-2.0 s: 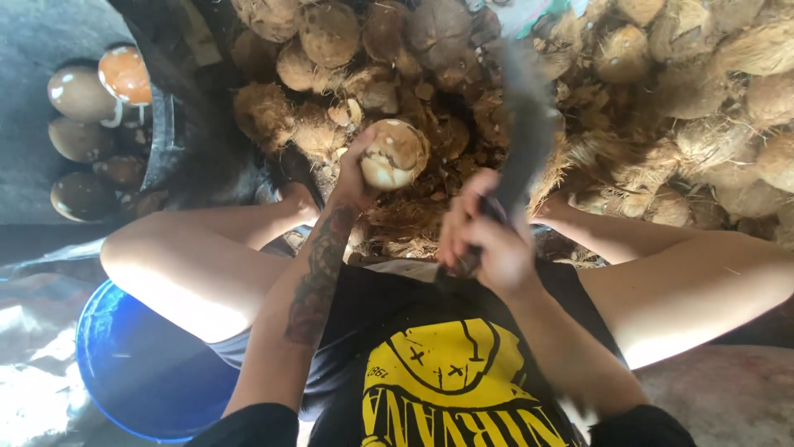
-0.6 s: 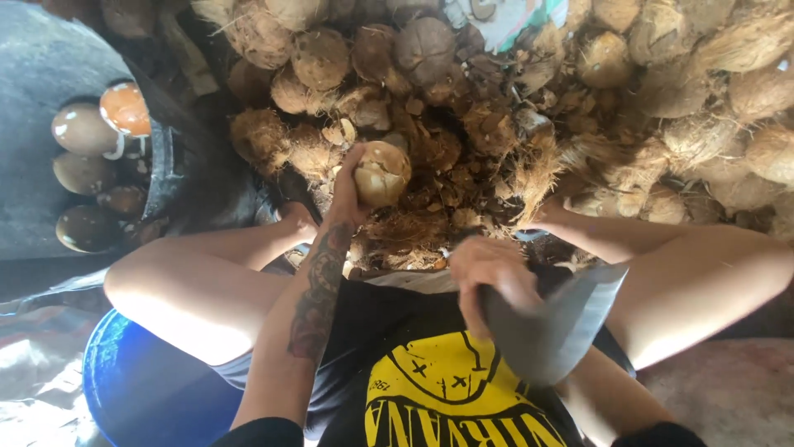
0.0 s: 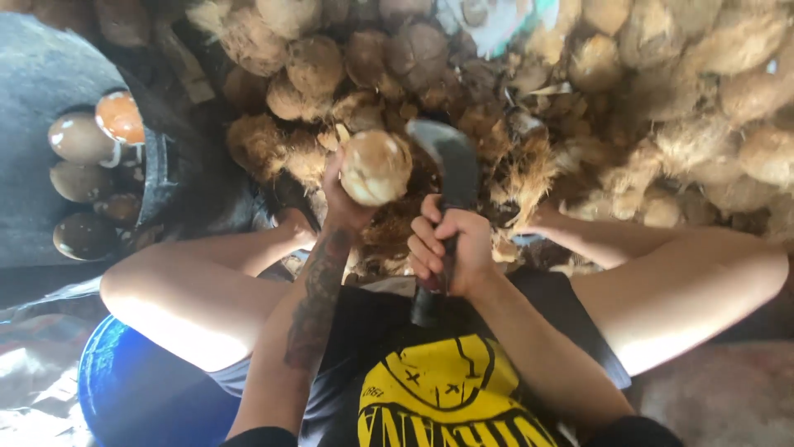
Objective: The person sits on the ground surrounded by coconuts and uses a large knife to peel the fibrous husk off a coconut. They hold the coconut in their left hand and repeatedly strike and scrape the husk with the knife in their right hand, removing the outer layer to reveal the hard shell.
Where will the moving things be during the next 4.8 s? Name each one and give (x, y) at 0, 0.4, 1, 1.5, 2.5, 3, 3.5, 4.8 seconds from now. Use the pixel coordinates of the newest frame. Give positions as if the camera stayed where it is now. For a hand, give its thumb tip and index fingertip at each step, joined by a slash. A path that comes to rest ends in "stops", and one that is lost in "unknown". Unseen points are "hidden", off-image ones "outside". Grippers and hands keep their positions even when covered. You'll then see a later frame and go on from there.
partly shelled coconut: (375, 168) (377, 178) (378, 190) (374, 177) (381, 187) (362, 162) (375, 172) (380, 173)
large curved knife: (454, 192) (473, 245) (567, 292) (495, 174) (617, 335) (471, 168) (426, 190) (439, 205)
left hand: (335, 137)/(378, 130) (353, 141)/(381, 150) (361, 157)/(387, 166) (346, 148)/(374, 151) (355, 154)/(391, 160) (319, 136)/(352, 125) (337, 145)/(371, 136) (360, 140)/(389, 149)
right hand: (442, 233)/(440, 220) (461, 274)/(466, 265) (453, 284)/(447, 284) (460, 243)/(457, 247) (546, 297)/(504, 320) (455, 253)/(458, 251) (436, 257)/(437, 260) (443, 255)/(442, 247)

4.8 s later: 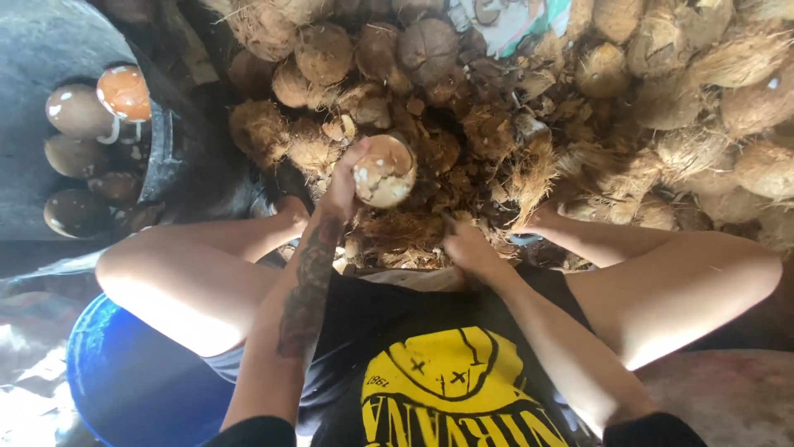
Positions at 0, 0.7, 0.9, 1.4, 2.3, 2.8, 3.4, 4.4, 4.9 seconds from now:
partly shelled coconut: (383, 171) (383, 181) (383, 179) (385, 166) (371, 171) (376, 179) (378, 179) (377, 186) (384, 193)
large curved knife: (439, 205) (441, 211) (463, 170) (424, 189) (445, 166) (444, 215) (437, 216) (479, 161) (437, 182)
left hand: (365, 137)/(393, 147) (369, 143)/(392, 143) (371, 146)/(398, 147) (366, 148)/(390, 146) (335, 136)/(373, 135) (348, 142)/(377, 143) (349, 152)/(372, 149) (359, 157)/(380, 155) (365, 165)/(388, 151)
right hand: (442, 255)/(441, 247) (441, 248)/(444, 246) (453, 244)/(454, 245) (436, 255)/(436, 254) (447, 227)/(444, 231) (440, 247)/(441, 246) (431, 253)/(436, 262) (461, 241)/(454, 243) (443, 239)/(443, 249)

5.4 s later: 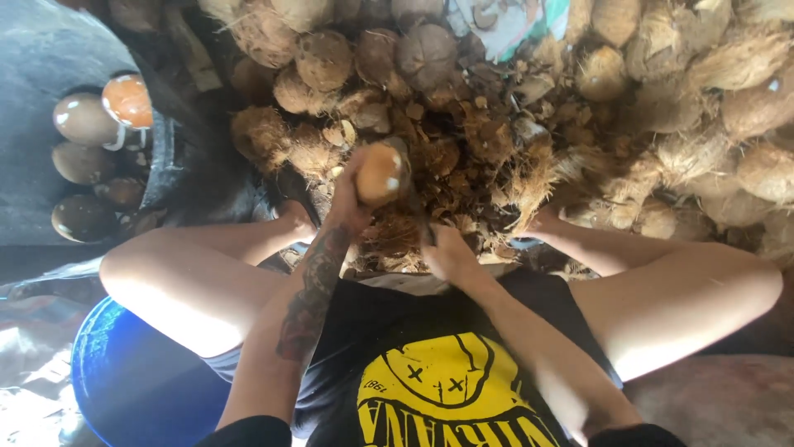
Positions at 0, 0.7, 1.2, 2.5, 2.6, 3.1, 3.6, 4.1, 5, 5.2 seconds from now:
large curved knife: (416, 199) (443, 245) (484, 178) (467, 193) (548, 275) (460, 169) (446, 220) (416, 210) (615, 328) (413, 198)
left hand: (360, 149)/(382, 155) (375, 160)/(386, 159) (377, 161)/(386, 160) (358, 151)/(385, 151) (357, 149)/(388, 156) (352, 147)/(389, 152) (348, 145)/(367, 142) (352, 150)/(378, 151) (340, 147)/(378, 150) (355, 145)/(380, 149)
right hand: (423, 248)/(425, 255) (441, 264)/(439, 259) (457, 254)/(445, 248) (444, 287)/(435, 287) (447, 271)/(433, 286) (452, 239)/(442, 239) (445, 253)/(443, 261) (422, 256)/(426, 266) (501, 289)/(472, 316) (426, 262)/(423, 257)

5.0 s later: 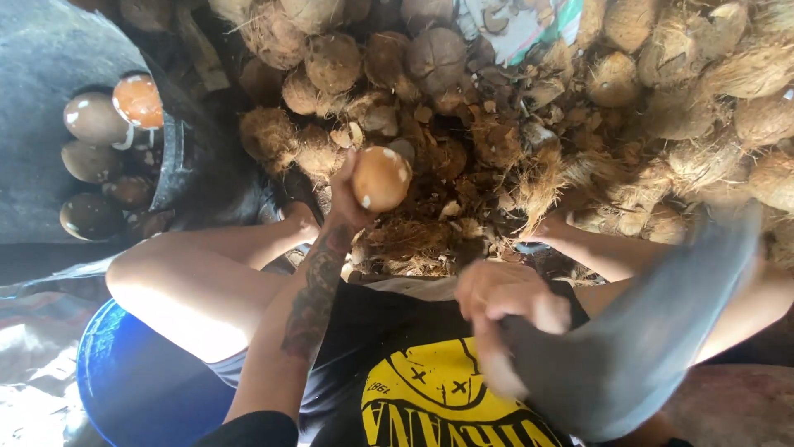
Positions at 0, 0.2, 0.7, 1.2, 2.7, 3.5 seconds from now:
large curved knife: (633, 341) (422, 202) (465, 252) (471, 177) (451, 223) (457, 201)
left hand: (349, 151)/(387, 154) (364, 150)/(389, 154) (359, 148)/(390, 151) (368, 154)/(403, 155) stops
right hand: (514, 300)/(483, 325) (434, 268)/(431, 262) (445, 284)/(447, 275) (464, 238)/(463, 245) (445, 253)/(442, 251) (449, 256)/(448, 252)

